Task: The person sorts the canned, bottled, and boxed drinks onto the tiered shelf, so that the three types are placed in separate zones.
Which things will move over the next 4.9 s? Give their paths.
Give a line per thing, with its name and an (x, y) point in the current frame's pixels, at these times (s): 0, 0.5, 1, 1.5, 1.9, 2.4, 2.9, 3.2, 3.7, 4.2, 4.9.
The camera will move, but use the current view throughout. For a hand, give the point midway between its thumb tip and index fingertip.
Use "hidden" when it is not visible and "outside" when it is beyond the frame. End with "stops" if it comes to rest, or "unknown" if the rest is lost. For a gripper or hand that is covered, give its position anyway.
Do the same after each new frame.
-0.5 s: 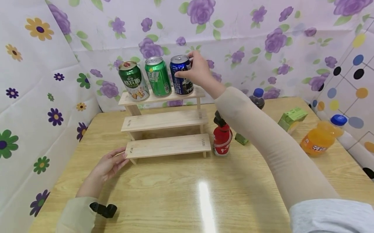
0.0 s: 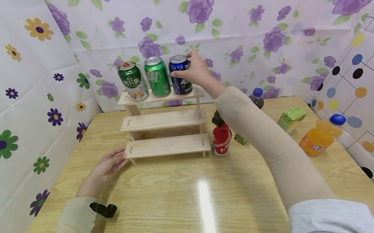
red and white bottle: (221, 138) (221, 138) (221, 138) (221, 138) (221, 138) (221, 138) (221, 138) (221, 138) (221, 138) (222, 140) (225, 150)
right hand: (178, 66) (188, 63) (204, 74) (217, 86) (222, 98) (224, 114) (220, 127) (219, 132) (218, 134) (218, 137) (222, 146)

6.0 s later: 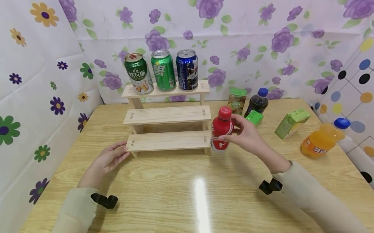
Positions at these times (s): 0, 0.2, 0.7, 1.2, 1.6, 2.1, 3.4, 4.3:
red and white bottle: (222, 129) (217, 122) (197, 113) (177, 102) (162, 94) (146, 90) (137, 99) (135, 98)
right hand: (218, 127) (213, 120) (193, 109) (173, 98) (158, 90) (144, 87) (136, 95) (134, 94)

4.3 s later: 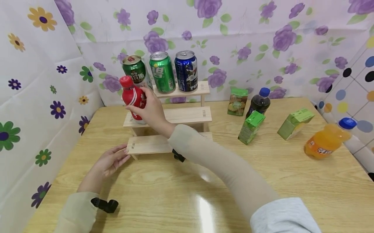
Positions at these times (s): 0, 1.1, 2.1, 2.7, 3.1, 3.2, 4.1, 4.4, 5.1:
right hand: (133, 97) (167, 107) (233, 86) (257, 87) (260, 91) (260, 91) (257, 99) (257, 99) (262, 96)

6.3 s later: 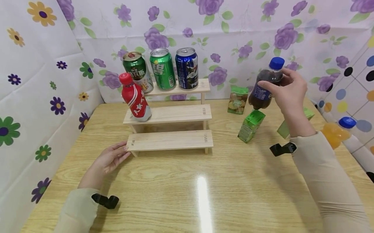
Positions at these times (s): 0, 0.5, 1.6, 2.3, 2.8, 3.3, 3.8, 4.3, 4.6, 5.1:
dark Pepsi bottle with blue cap: (266, 84) (251, 87) (212, 94) (198, 94) (196, 94) (196, 94) (185, 95) (171, 96) (166, 96) (164, 95)
right hand: (265, 76) (249, 79) (210, 86) (194, 86) (195, 92) (197, 105) (187, 108) (174, 108) (169, 108) (167, 108)

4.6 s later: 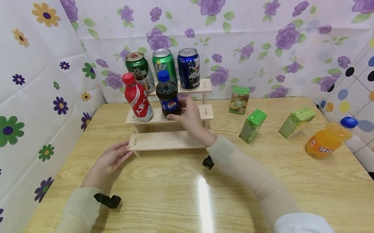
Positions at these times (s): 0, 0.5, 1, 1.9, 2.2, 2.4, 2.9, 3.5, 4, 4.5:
right hand: (171, 108) (169, 108) (185, 110) (238, 113) (258, 112) (270, 109) (305, 111) (339, 118) (334, 126) (331, 128)

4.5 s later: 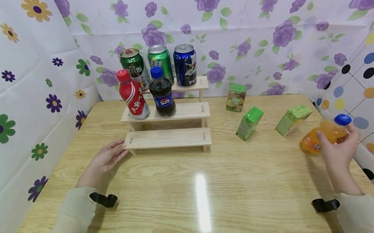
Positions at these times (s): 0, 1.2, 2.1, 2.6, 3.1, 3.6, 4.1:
orange soda bottle with blue cap: (324, 135) (279, 141) (266, 144) (255, 132) (241, 110) (223, 95) (209, 89)
right hand: (326, 126) (278, 133) (264, 138) (254, 125) (241, 103) (221, 86) (208, 80)

